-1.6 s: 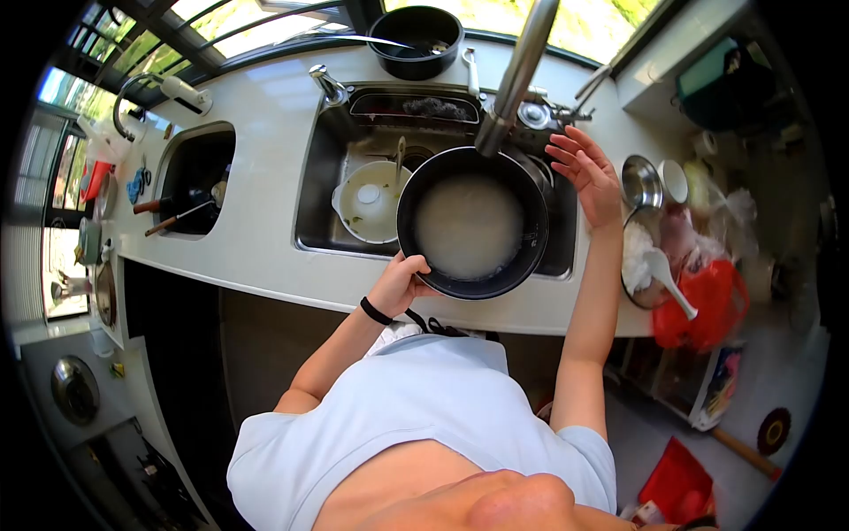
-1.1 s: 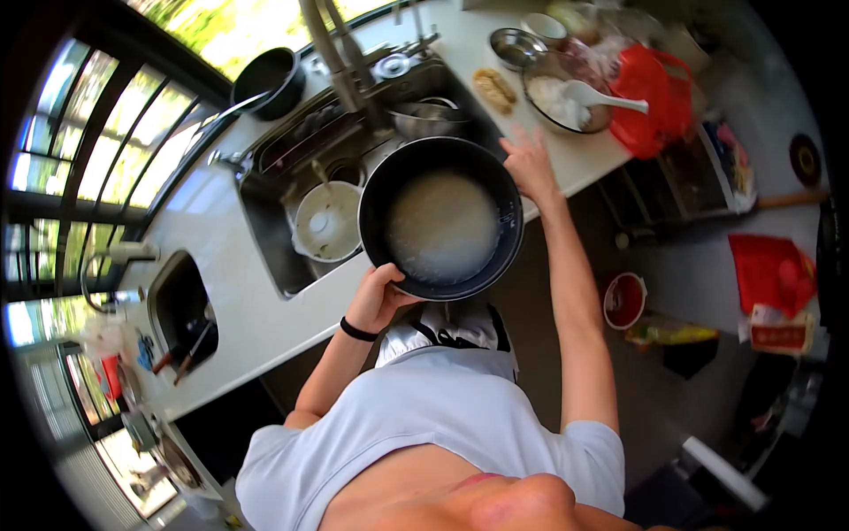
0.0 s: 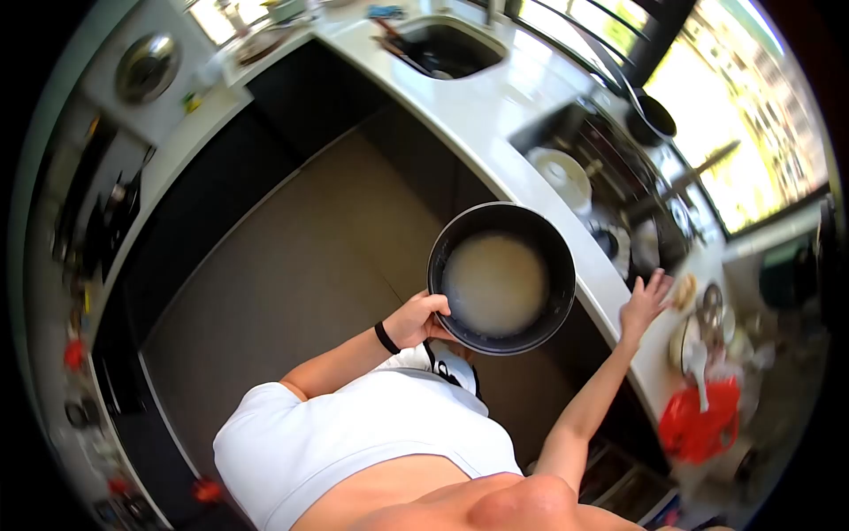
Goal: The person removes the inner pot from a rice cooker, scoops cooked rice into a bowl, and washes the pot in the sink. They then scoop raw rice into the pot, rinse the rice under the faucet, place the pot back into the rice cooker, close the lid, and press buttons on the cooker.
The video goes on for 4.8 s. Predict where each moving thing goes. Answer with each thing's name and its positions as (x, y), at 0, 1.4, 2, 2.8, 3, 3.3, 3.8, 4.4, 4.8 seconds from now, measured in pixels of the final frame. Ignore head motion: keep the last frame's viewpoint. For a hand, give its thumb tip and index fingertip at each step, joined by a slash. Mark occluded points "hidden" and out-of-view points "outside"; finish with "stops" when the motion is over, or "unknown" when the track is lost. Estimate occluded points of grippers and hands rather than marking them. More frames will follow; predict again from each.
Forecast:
black inner rice pot: (500, 279) (248, 107) (202, 95) (117, 204) (102, 236) (92, 289) (85, 358) (88, 406) (97, 438)
blue cloth: (385, 12) (386, 11) (243, 98) (119, 252) (122, 276) (122, 273) (101, 338) (106, 389) (111, 414)
left hand: (441, 305)/(457, 301) (246, 120)/(251, 117) (205, 105)/(209, 101) (122, 210)/(124, 208) (106, 239)/(108, 239) (96, 285)/(98, 286) (88, 350)/(89, 349) (89, 401)/(89, 399) (97, 432)/(97, 431)
right hand: (629, 290)/(640, 272) (370, 18)/(374, 13) (243, 100)/(239, 101) (136, 204)/(140, 210) (118, 247)/(120, 257) (110, 287)/(109, 294) (88, 336)/(89, 343) (95, 400)/(97, 406) (102, 419)/(104, 425)

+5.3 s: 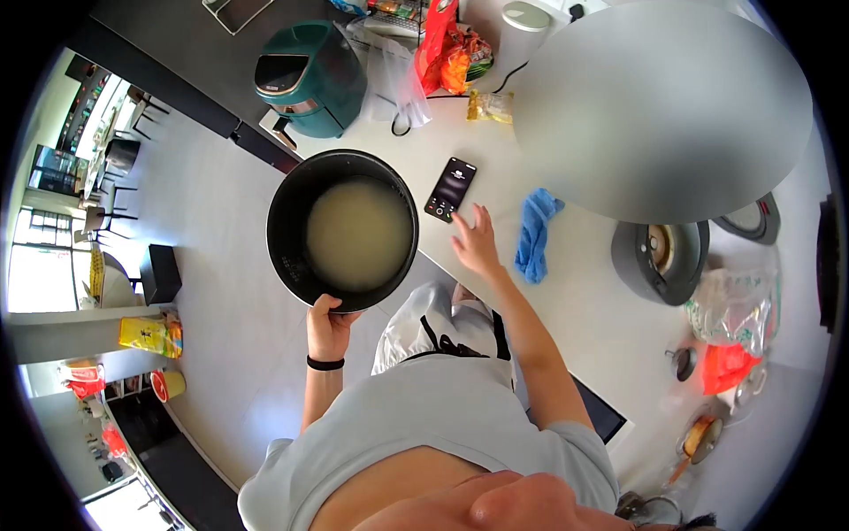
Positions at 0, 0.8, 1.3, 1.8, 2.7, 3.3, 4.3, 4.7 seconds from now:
black inner rice pot: (342, 231) (361, 176) (364, 174) (366, 165) (368, 166) (586, 215) (690, 236) (691, 238)
left hand: (333, 300)/(345, 289) (337, 233)/(352, 227) (338, 229)/(352, 223) (333, 215)/(350, 211) (333, 215)/(348, 211) (515, 214)/(530, 222) (664, 217)/(650, 216) (676, 198)/(661, 189)
right hand: (454, 237)/(459, 212) (445, 234)/(456, 212) (440, 232)/(452, 209) (452, 237)/(470, 217) (463, 204)/(476, 190) (636, 258)/(643, 241) (702, 273)/(708, 260) (736, 263)/(746, 259)

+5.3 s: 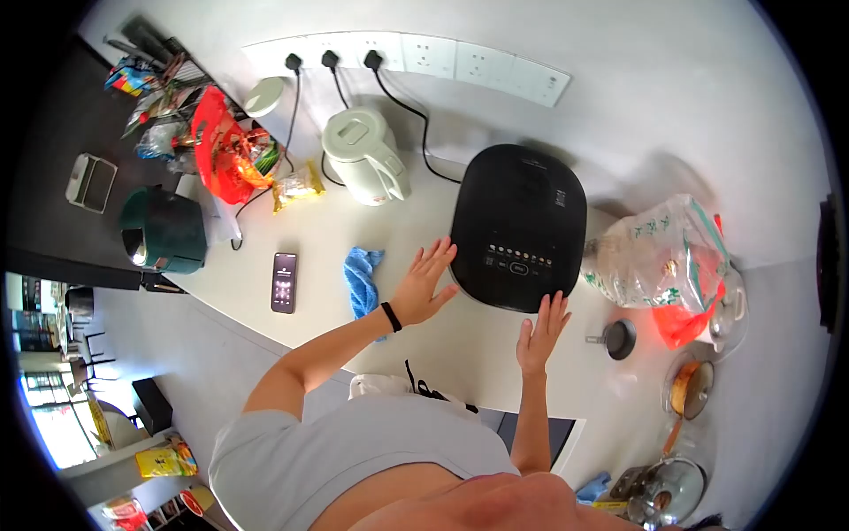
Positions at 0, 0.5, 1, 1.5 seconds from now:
left hand: (456, 283)/(454, 248) (420, 108)/(402, 75) (466, 249)/(450, 210) (474, 277)/(449, 234)
right hand: (529, 318)/(546, 295) (542, 321)/(567, 299) (526, 302)/(549, 279) (526, 298)/(555, 275)

